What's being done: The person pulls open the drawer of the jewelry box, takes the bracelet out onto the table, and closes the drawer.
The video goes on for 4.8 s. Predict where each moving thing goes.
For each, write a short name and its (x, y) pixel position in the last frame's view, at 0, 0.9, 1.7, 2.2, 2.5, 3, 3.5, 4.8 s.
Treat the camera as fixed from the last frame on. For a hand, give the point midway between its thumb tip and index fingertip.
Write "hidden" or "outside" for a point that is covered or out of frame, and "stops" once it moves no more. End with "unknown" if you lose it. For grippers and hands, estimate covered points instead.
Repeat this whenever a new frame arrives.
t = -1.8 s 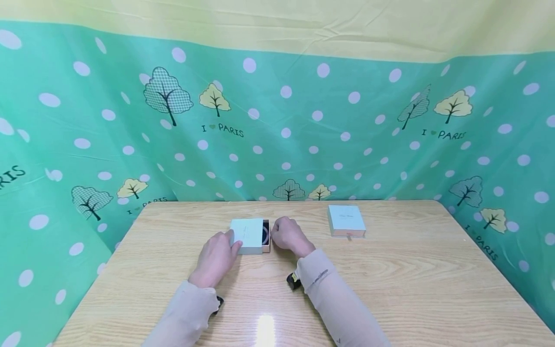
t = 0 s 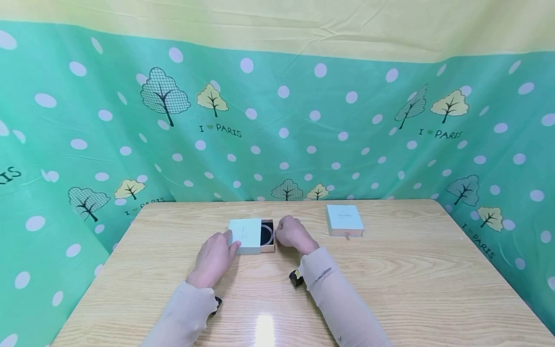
right hand: (278, 235) (282, 235) (286, 234) (288, 235) (290, 235) (290, 235) (291, 236) (293, 229)

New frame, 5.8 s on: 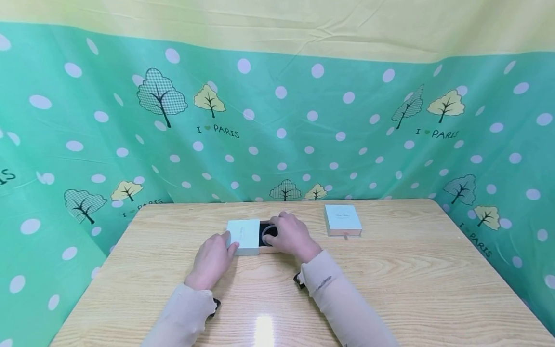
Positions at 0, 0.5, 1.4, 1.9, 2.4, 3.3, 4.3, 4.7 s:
silver bangle bracelet: (271, 234) (269, 234) (267, 233) (267, 233) (267, 232) (269, 229) (277, 227) (283, 226)
right hand: (263, 231) (262, 236) (262, 238) (264, 239) (262, 237) (263, 232) (272, 229) (278, 227)

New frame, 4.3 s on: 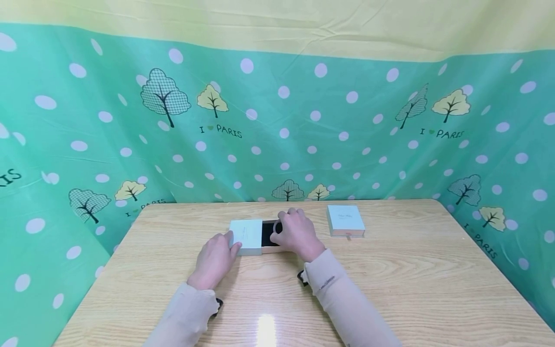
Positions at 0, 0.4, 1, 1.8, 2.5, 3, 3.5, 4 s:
silver bangle bracelet: (279, 227) (286, 226) (295, 225) (301, 226) (301, 231) (300, 233) stops
right hand: (274, 229) (281, 228) (290, 226) (294, 226) (294, 231) (295, 237) stops

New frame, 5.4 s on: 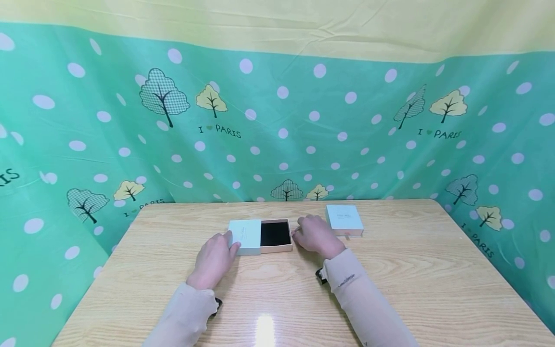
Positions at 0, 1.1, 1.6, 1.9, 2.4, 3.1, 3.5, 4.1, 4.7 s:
right hand: (294, 232) (290, 232) (289, 233) (289, 233) (287, 233) (285, 235) (283, 235) (280, 235) (278, 238)

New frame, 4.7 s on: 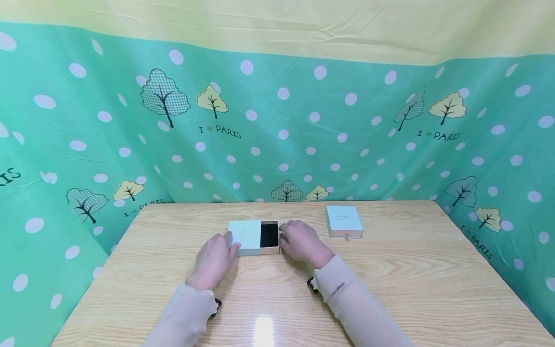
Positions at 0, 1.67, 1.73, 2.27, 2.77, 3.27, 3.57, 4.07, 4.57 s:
right hand: (278, 239) (275, 244) (275, 244) (274, 245) (273, 246) (272, 246) (271, 247) stops

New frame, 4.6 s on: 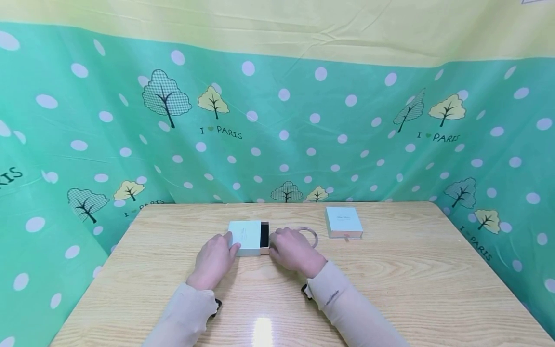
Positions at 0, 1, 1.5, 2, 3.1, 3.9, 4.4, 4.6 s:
right hand: (269, 250) (267, 252) (267, 252) (264, 254) (259, 256) (258, 256) (258, 252) (260, 251)

